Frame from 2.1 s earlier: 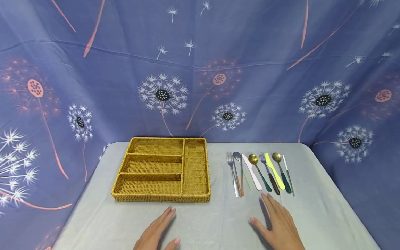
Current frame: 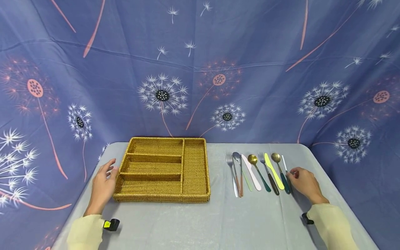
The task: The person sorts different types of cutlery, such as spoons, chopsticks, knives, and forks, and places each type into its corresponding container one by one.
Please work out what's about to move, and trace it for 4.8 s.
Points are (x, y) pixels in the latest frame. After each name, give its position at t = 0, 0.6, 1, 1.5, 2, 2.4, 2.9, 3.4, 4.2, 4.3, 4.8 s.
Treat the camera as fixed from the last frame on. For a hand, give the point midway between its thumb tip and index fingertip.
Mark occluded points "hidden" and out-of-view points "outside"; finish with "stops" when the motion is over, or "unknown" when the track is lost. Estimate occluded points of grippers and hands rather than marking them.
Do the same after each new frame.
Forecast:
metal chopstick with white handle: (288, 174) (288, 174) (288, 175) (289, 175) (291, 177) (292, 177) (286, 176) (275, 176) (254, 176) (251, 176) (237, 177)
right hand: (296, 175) (295, 175) (295, 176) (296, 179) (300, 181) (300, 182) (295, 180) (283, 180) (262, 179) (259, 179) (245, 180)

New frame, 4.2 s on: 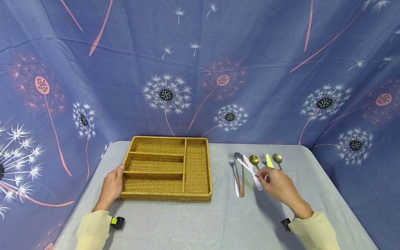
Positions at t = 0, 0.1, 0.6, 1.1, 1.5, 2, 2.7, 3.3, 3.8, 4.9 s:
metal chopstick with white handle: (256, 176) (253, 176) (240, 176) (219, 177) (204, 178) (188, 174) (163, 179) (155, 184) (157, 187) (157, 187)
right hand: (264, 179) (261, 179) (247, 180) (225, 180) (210, 181) (194, 177) (174, 180) (164, 183) (162, 186) (164, 189)

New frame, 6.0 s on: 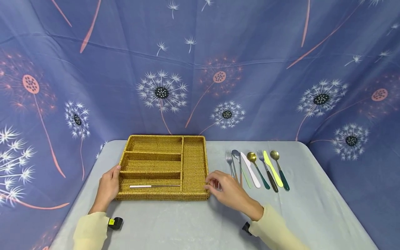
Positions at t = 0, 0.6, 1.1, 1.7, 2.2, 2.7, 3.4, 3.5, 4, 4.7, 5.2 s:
gold spoon with dark green handle: (280, 170) (280, 170) (280, 170) (280, 170) (280, 170) (280, 170) (280, 169) (280, 169) (280, 169) (282, 173) (285, 178)
right hand: (209, 187) (234, 191) (252, 189) (273, 177) (282, 173) (286, 168) (288, 174) (288, 174) (288, 175) (290, 179) (293, 184)

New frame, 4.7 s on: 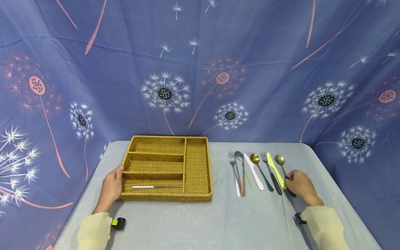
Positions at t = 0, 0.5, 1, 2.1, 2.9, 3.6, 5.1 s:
gold spoon with dark green handle: (286, 175) (289, 180) (290, 183) (289, 179) (275, 172) (261, 170) (231, 161)
right hand: (294, 181) (297, 186) (298, 189) (296, 184) (283, 178) (268, 175) (237, 165)

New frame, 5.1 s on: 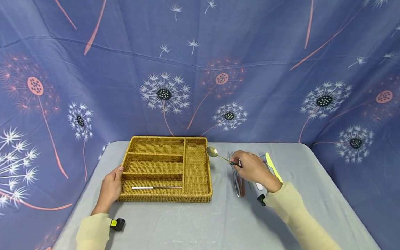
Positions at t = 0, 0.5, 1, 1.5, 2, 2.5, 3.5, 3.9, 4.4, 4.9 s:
gold spoon with dark green handle: (230, 161) (219, 161) (205, 161) (191, 162) (177, 161) (166, 161) (157, 166) (158, 168) stops
right hand: (237, 165) (225, 165) (211, 164) (198, 164) (190, 163) (177, 162) (162, 163) (161, 165) (163, 168) (164, 168)

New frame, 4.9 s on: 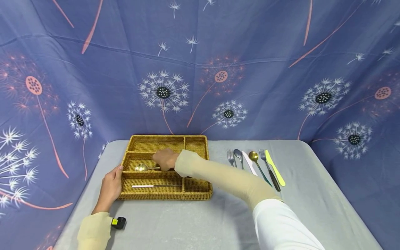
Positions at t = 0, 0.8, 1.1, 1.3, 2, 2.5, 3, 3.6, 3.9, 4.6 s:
right hand: (164, 166) (188, 167) (209, 172) (222, 176) (252, 189) (263, 193) (276, 185) (284, 172) (284, 175) (285, 176)

